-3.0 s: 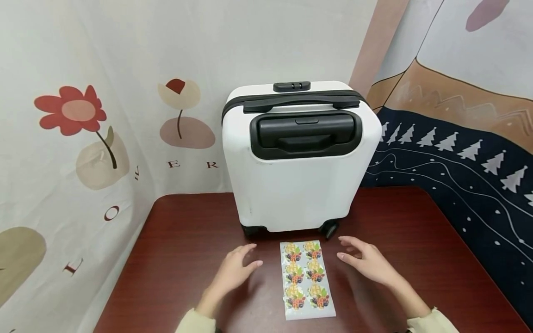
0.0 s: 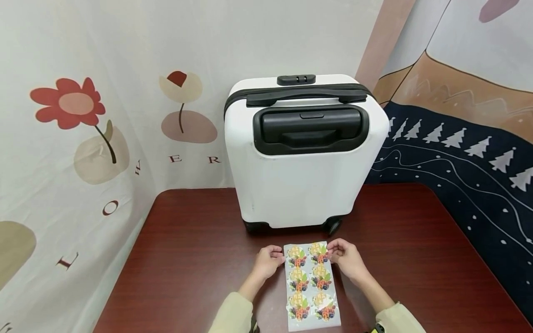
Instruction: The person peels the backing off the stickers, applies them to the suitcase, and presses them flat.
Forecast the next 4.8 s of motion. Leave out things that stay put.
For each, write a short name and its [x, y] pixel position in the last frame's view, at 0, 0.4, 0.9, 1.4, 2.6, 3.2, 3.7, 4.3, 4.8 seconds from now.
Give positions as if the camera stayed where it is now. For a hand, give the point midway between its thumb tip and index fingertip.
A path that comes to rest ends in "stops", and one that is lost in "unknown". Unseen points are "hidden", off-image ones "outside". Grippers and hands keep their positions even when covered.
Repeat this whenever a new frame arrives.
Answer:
white sheet of fruit stickers: [310, 284] [310, 282] [309, 269] [310, 268] [313, 272] [309, 274] stops
fruit sticker: [297, 256] [296, 254] [298, 246] [298, 246] [303, 248] stops
fruit sticker: [318, 253] [319, 251] [323, 245] [320, 240] hidden hidden hidden hidden hidden
left hand: [276, 256] [277, 252] [279, 243] [279, 244] [287, 242] stops
right hand: [321, 254] [324, 250] [329, 245] [321, 245] [298, 241] stops

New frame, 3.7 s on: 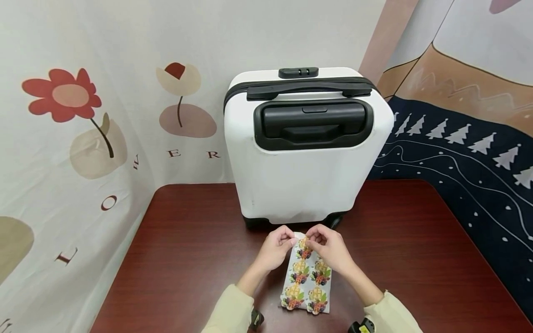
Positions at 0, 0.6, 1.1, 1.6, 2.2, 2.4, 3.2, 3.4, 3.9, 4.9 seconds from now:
left hand: [288, 242] [288, 242] [288, 242] [288, 242] [288, 242] [288, 242] [273, 245] [274, 245] [279, 248] [281, 262]
right hand: [299, 241] [300, 240] [300, 241] [301, 240] [302, 241] [302, 242] [310, 241] [308, 242] [304, 247] [311, 243]

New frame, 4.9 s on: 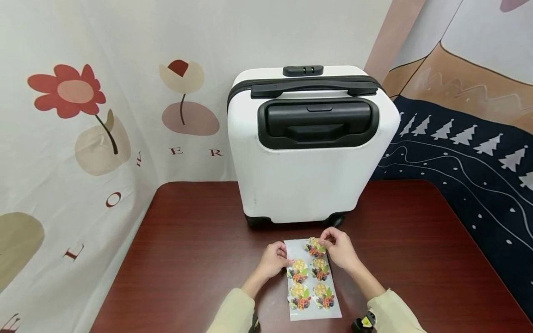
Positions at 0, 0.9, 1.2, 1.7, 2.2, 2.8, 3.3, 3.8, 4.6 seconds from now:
fruit sticker: [315, 247] [309, 238] [307, 240] [300, 232] [300, 229] [287, 196] [273, 173] [267, 168] [267, 165]
left hand: [283, 261] [292, 237] [290, 238] [282, 233] [281, 229] [266, 196] [252, 173] [247, 167] [245, 167]
right hand: [313, 242] [305, 234] [305, 234] [309, 232] [303, 233] [291, 201] [278, 176] [272, 169] [277, 171]

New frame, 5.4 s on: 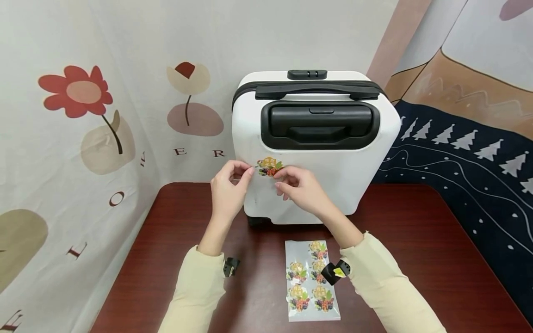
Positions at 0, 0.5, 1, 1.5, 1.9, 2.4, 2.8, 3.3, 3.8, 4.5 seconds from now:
right hand: [266, 182] [266, 174] [257, 175] [255, 185] [270, 184] [255, 174] [266, 174] [262, 178] [262, 181] [271, 174]

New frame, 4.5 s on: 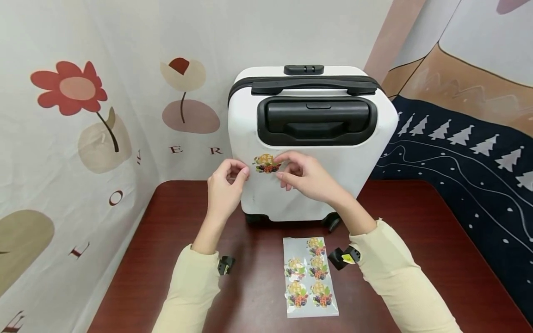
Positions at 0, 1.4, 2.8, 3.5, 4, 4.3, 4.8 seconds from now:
white sheet of fruit stickers: [308, 275] [308, 275] [307, 274] [304, 277] [301, 265] [301, 266] [299, 268]
left hand: [240, 168] [260, 210] [279, 247] [276, 244] [275, 234] [273, 235] [294, 240]
right hand: [268, 171] [307, 224] [320, 245] [319, 244] [320, 241] [319, 239] [316, 239]

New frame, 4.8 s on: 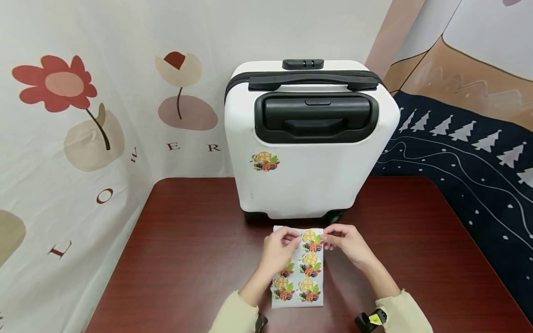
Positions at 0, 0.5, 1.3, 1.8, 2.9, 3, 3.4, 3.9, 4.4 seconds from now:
white sheet of fruit stickers: [298, 267] [295, 272] [294, 275] [295, 276] [291, 270] [294, 271] [292, 274] [285, 273] [284, 273]
fruit sticker: [311, 241] [310, 245] [308, 248] [310, 248] [292, 249] [287, 245] [300, 246] [302, 241] [301, 240]
left hand: [293, 238] [302, 242] [302, 242] [304, 246] [283, 246] [280, 244] [293, 250] [298, 252] [297, 252]
right hand: [315, 238] [308, 240] [305, 242] [305, 243] [316, 243] [317, 243] [312, 246] [307, 251] [301, 262]

